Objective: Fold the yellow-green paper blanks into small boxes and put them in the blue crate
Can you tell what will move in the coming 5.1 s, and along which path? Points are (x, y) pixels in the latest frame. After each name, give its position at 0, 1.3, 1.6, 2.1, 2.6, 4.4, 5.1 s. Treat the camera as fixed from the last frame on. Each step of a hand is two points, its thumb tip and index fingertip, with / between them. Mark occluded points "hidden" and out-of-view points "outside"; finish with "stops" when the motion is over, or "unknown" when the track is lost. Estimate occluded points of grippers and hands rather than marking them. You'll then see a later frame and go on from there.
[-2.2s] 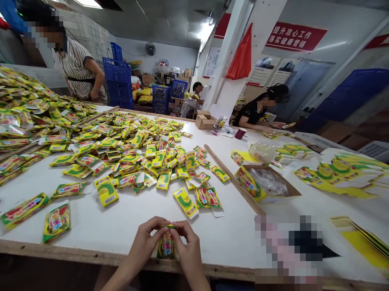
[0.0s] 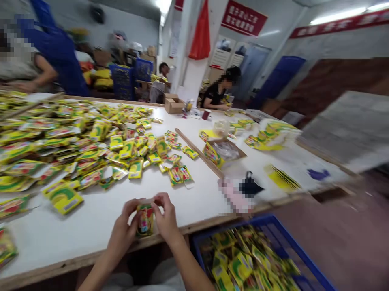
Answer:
yellow-green paper box: (136, 169) (137, 167) (142, 186) (148, 212) (145, 217) (144, 220) hidden
yellow-green paper box: (91, 177) (91, 177) (91, 177) (91, 177) (91, 177) (91, 177) (105, 183)
left hand: (141, 211)/(144, 203) (145, 174)/(137, 165) (139, 185)/(142, 189) (145, 211)/(144, 195) (142, 206)/(143, 205) (144, 207)/(147, 206) (111, 187)/(105, 170)
right hand: (154, 204)/(150, 201) (211, 226)/(211, 227) (163, 204)/(163, 201) (156, 212)/(157, 195) (151, 198)/(148, 199) (146, 204)/(145, 206) (187, 217)/(187, 215)

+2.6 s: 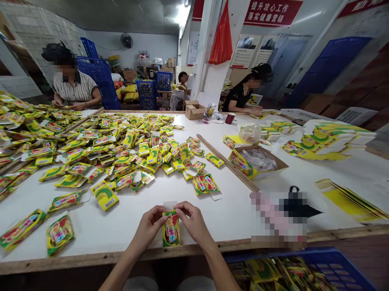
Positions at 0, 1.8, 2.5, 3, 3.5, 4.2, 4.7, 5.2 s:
yellow-green paper box: (125, 181) (125, 181) (135, 189) (174, 216) (190, 228) (190, 230) (190, 232) hidden
yellow-green paper box: (105, 196) (105, 196) (105, 196) (105, 196) (105, 196) (105, 196) (105, 196) (165, 228)
left hand: (168, 216)/(169, 214) (171, 217)/(173, 216) (140, 193)/(135, 177) (169, 214)/(166, 198) (186, 216)/(188, 207) (188, 214)/(190, 213) (188, 220)/(192, 218) (160, 235)/(166, 216)
right hand: (177, 208)/(174, 209) (173, 214)/(171, 217) (218, 236)/(216, 233) (180, 210)/(187, 200) (195, 209)/(193, 208) (193, 212)/(191, 214) (191, 217)/(189, 217) (252, 249)/(248, 246)

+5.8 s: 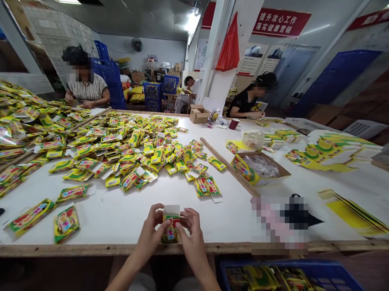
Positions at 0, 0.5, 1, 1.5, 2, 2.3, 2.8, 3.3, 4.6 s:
yellow-green paper box: (130, 180) (130, 180) (130, 180) (130, 180) (140, 186) (169, 227) (171, 229) (172, 227) hidden
left hand: (169, 219)/(164, 207) (169, 213)/(170, 207) (172, 209)/(172, 209) (168, 214)/(172, 206) (148, 189)/(140, 176) (170, 221)/(166, 208) (167, 214)/(170, 208) (172, 214)/(173, 211) (134, 211)/(140, 203)
right hand: (178, 223)/(182, 210) (178, 210)/(176, 207) (174, 208)/(174, 209) (185, 213)/(183, 215) (219, 237)/(218, 236) (174, 215)/(175, 211) (180, 211)/(177, 207) (176, 212)/(175, 212) (223, 244)/(220, 244)

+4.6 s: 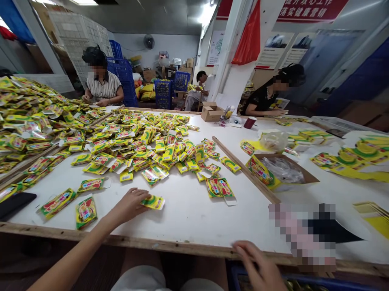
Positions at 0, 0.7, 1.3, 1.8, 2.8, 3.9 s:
yellow-green paper box: (153, 202) (175, 226) (174, 225) (174, 226) hidden hidden
yellow-green paper box: (213, 188) (213, 188) (213, 188) (213, 188) (213, 188) (185, 225)
left hand: (146, 207)/(152, 200) (173, 220)/(175, 212) (172, 213)/(174, 209) (173, 210)/(174, 209) (170, 215)/(172, 213) (182, 220)/(181, 204)
right hand: (239, 250)/(235, 250) (182, 217)/(181, 213) (179, 209)/(177, 212) (179, 210)/(177, 210) (270, 250)/(269, 246) (190, 214)/(188, 208)

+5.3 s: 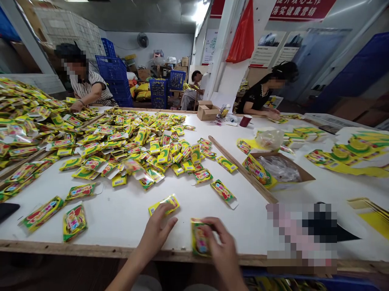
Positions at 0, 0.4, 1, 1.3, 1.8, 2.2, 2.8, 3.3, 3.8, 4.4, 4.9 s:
yellow-green paper box: (164, 206) (178, 219) (175, 232) (174, 234) (174, 234) (174, 234) (216, 246) hidden hidden hidden hidden
yellow-green paper box: hidden (175, 189) (175, 189) (175, 189) (175, 189) (175, 189) (175, 189) (179, 190) (185, 213) (176, 233) (174, 235)
left hand: (175, 217)/(176, 207) (177, 210)/(179, 209) (173, 218)/(176, 216) (173, 221)/(176, 218) (173, 220)/(176, 217) (172, 219)/(175, 217) (175, 213)/(179, 203) (176, 195)/(181, 186) (185, 210)/(185, 204) (175, 219)/(177, 217) (174, 218)/(176, 217)
right hand: (210, 227)/(206, 226) (234, 247)/(233, 247) (183, 216)/(180, 217) (178, 221)/(175, 219) (179, 221)/(176, 217) (181, 217)/(178, 218) (225, 236)/(221, 236) (209, 239)/(206, 242) (201, 225)/(201, 219) (183, 217)/(179, 218) (179, 216)/(176, 218)

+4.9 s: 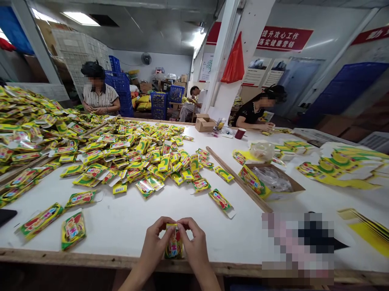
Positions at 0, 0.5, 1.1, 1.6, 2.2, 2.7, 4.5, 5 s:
yellow-green paper box: (145, 188) (145, 188) (145, 188) (160, 208) (177, 239) (177, 239) hidden hidden
yellow-green paper box: (120, 189) (120, 189) (120, 189) (120, 189) (120, 189) (120, 189) (120, 189) (179, 224)
left hand: (175, 225)/(176, 224) (175, 221)/(176, 224) (161, 206)/(162, 196) (161, 217)/(161, 194) (174, 227)/(175, 223) (175, 223)/(176, 221) (126, 192)/(121, 189) (171, 229)/(169, 219)

